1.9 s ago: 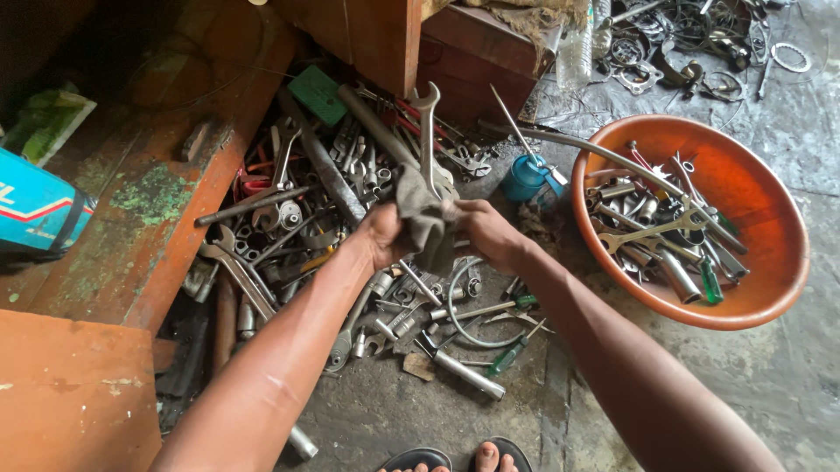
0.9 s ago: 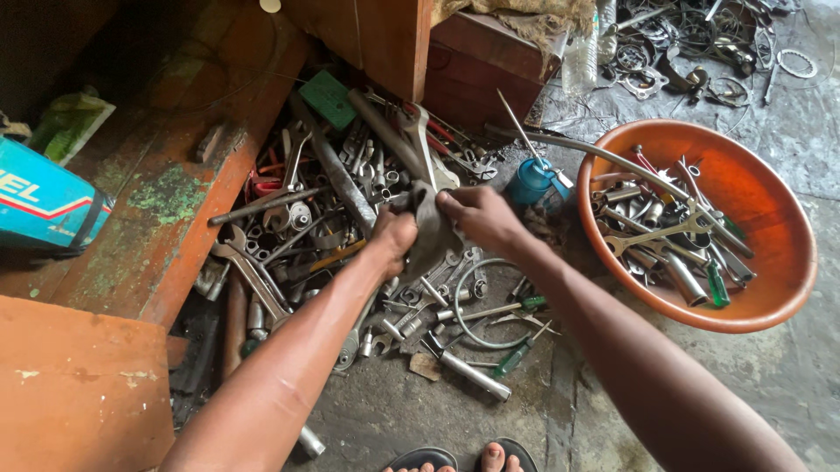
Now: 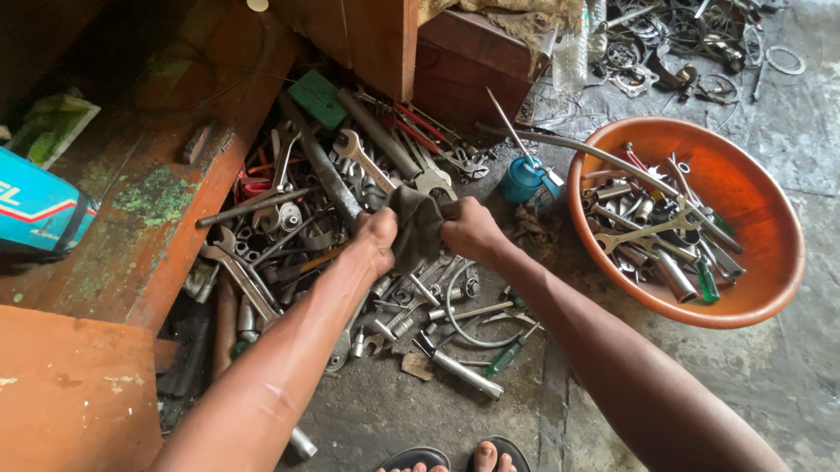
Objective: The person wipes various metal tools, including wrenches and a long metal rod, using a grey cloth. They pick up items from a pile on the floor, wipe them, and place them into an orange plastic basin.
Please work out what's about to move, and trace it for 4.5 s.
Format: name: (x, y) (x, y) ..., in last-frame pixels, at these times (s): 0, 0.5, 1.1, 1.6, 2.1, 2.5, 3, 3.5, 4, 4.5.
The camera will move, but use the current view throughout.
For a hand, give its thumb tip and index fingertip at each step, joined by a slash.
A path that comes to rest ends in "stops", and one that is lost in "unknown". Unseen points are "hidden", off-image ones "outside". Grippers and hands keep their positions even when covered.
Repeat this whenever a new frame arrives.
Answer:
grey cloth: (416, 226) (406, 218) (355, 193) (365, 212) (383, 196) (388, 222) (346, 177) (354, 163) (330, 178) (287, 212)
silver open-end wrench: (377, 174) (374, 180) (393, 225) (407, 212) (435, 184) (435, 203) (515, 139) (684, 179) stops
left hand: (400, 213)/(406, 211) (391, 199)/(407, 201) (328, 185)/(346, 176) (327, 194)/(350, 194) (357, 170)/(369, 173) (374, 204)/(383, 194) (321, 161)/(330, 155) (328, 135)/(347, 127) (295, 148)/(323, 144) (188, 193)/(222, 190)
right hand: (442, 226)/(433, 222) (437, 205)/(432, 215) (422, 218)/(424, 232) (450, 199)/(445, 208) (491, 179)/(483, 184) (484, 191)/(482, 198) (580, 153)/(567, 164) (578, 219)/(580, 225) (463, 259)/(458, 253) (431, 234)/(427, 229)

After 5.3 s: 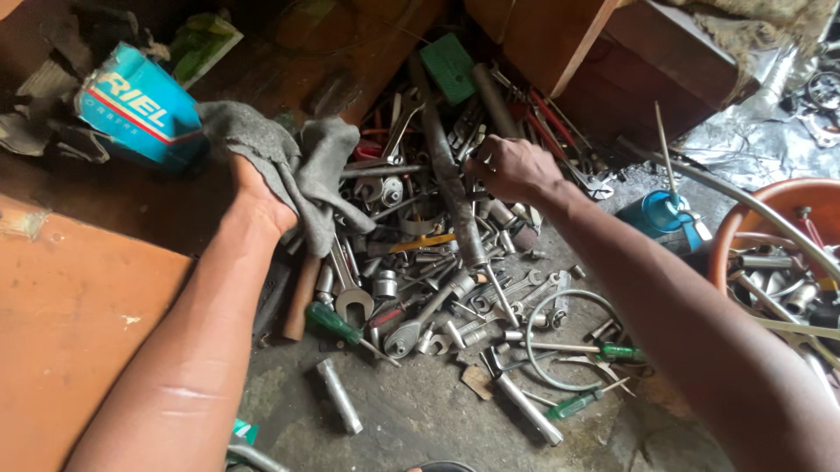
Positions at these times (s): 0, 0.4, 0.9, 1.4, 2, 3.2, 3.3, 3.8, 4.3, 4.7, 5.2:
grey cloth: (291, 164) (289, 168) (291, 178) (294, 177) (381, 210) (351, 177) (354, 181) (355, 177) (354, 190) (346, 184) (358, 180)
long double ring spanner: hidden hidden hidden (377, 158) hidden (393, 173) (394, 173) (404, 178) (401, 172) (403, 179) (411, 185)
left hand: (243, 115)/(295, 121) (231, 118)/(280, 123) (235, 134)/(282, 144) (245, 133)/(282, 144) (349, 142)/(372, 158) (327, 146)/(339, 155) (335, 150)/(342, 156) (334, 158)/(334, 150) (339, 169)/(346, 168) (327, 178)/(335, 159) (338, 169)/(342, 146)
right hand: (468, 167)/(488, 164) (428, 167)/(424, 157) (390, 159)/(381, 156) (420, 157)/(419, 170) (373, 181)/(381, 178) (448, 190)/(433, 174) (420, 192)/(422, 182) (399, 190)/(410, 199) (410, 183)/(427, 192) (400, 190)/(402, 189) (412, 198)/(423, 212)

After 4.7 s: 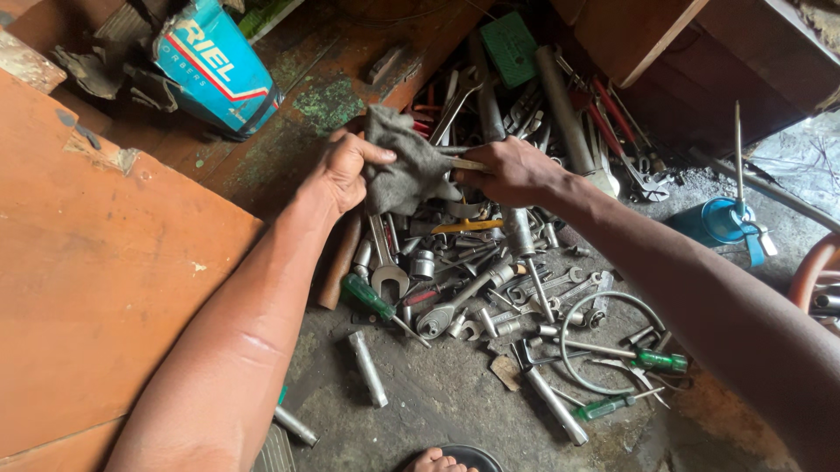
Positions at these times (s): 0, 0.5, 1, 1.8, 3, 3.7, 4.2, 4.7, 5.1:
grey cloth: (404, 164) (418, 161) (423, 175) (392, 171) (474, 178) (504, 178) (505, 154) (406, 167) (356, 181)
long double ring spanner: (462, 164) (474, 173) (485, 175) (586, 117) (592, 178) (670, 183) outside outside outside
left hand: (387, 156)/(396, 137) (401, 148)/(406, 124) (409, 169)/(404, 134) (381, 140)/(400, 123) (470, 141)/(460, 112) (480, 132)/(502, 129) (559, 141)/(562, 119) (444, 172)/(443, 162) (364, 193)/(384, 177)
right hand: (458, 175)/(458, 174) (470, 185)/(478, 200) (493, 182)/(506, 196) (560, 114)/(535, 131) (564, 146)/(538, 152) (653, 150)/(607, 153) outside (651, 205)/(653, 196) (496, 181)/(494, 173)

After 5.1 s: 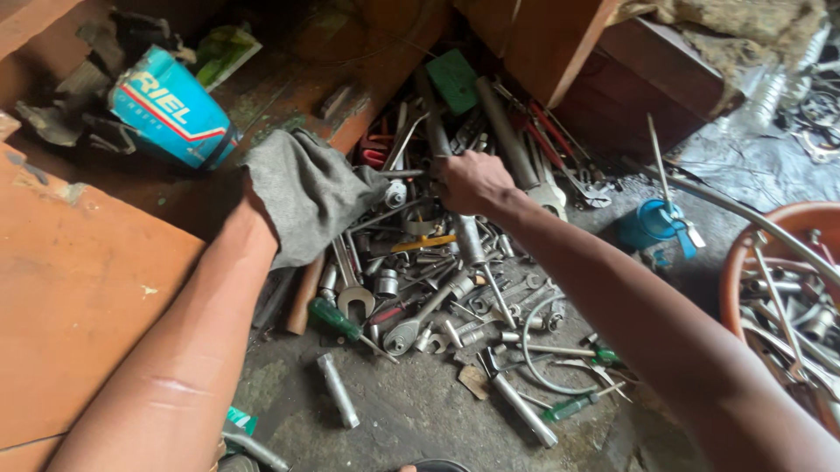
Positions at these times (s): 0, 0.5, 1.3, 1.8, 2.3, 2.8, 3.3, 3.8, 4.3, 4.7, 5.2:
grey cloth: (308, 190) (305, 193) (319, 201) (332, 203) (323, 194) (364, 144) (411, 227) (478, 243) (521, 189) (428, 169) (382, 149)
long thick metal rod: (444, 157) (444, 157) (444, 157) (456, 156) (505, 223) (555, 211) (550, 214) (549, 224) (487, 143) (441, 183) (470, 233)
slim dark metal wrench: (404, 174) (383, 175) (452, 158) (480, 178) hidden hidden hidden hidden hidden hidden hidden
left hand: (317, 200)/(334, 185) (309, 212)/(314, 208) (323, 206)/(319, 204) (316, 179)/(309, 180) (345, 191)/(334, 191) (398, 181)/(383, 180) (440, 257)/(422, 249) (504, 259)/(500, 248) (518, 172)/(521, 182) (436, 135)/(441, 148) (364, 107)/(374, 120)
right hand: (445, 187)/(443, 181) (402, 194)/(385, 153) (431, 224)/(430, 178) (475, 207)/(461, 192) (587, 331)/(557, 316) (608, 292)/(627, 259) (611, 297)/(631, 278) (590, 294)/(614, 295) (530, 267)/(539, 247) (505, 283)/(496, 248) (550, 330)/(548, 316)

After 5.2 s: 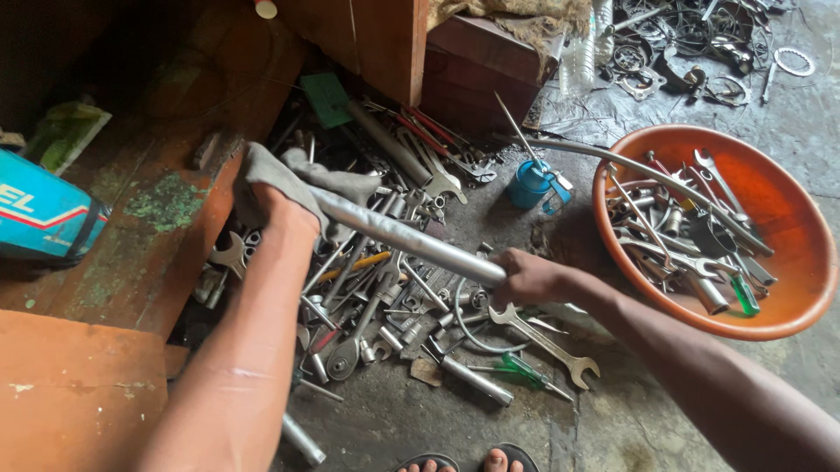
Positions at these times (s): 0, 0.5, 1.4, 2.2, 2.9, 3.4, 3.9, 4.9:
grey cloth: (286, 184) (262, 217) (437, 238) (447, 241) (397, 209) (402, 218) (448, 224) (541, 190)
long thick metal rod: (381, 228) (449, 230) (383, 136) (352, 225) (308, 176) (325, 170) (335, 176) (318, 188)
left hand: (255, 148)/(270, 158) (234, 192)/(259, 194) (440, 213)/(445, 188) (327, 173)/(338, 199) (344, 159)/(381, 174) (348, 154)/(362, 169) (329, 152)/(345, 162) (268, 157)/(276, 171)
right hand: (492, 302)/(486, 291) (509, 237)/(507, 221) (470, 225)/(479, 197) (469, 269)/(470, 273) (405, 242)/(394, 189) (402, 245)/(412, 201) (460, 252)/(460, 236) (562, 158)/(534, 185)

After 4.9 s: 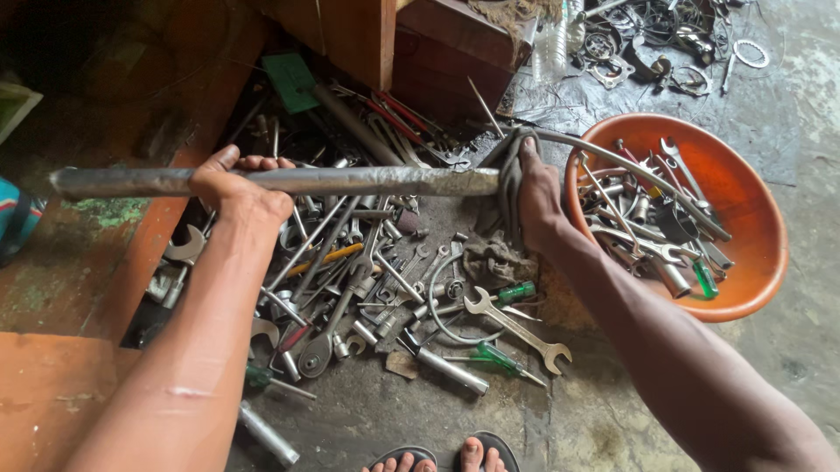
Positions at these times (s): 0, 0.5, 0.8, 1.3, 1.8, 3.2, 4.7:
grey cloth: (512, 177) (514, 206) (518, 199) (401, 174) (464, 150) (333, 207) (291, 201)
long thick metal rod: (282, 181) (303, 189) (334, 177) (376, 190) (447, 156) (685, 204) (658, 192)
left hand: (226, 149)/(236, 163) (231, 155)/(249, 171) (232, 153)/(266, 172) (271, 160)/(328, 162) (409, 190)/(417, 182) (310, 169)/(317, 177) (256, 179)/(267, 181)
right hand: (532, 144)/(506, 172) (522, 176)/(502, 186) (548, 160)/(507, 164) (423, 190)/(403, 194) (532, 122)/(486, 134) (670, 182)/(689, 195) (396, 271)/(390, 250)

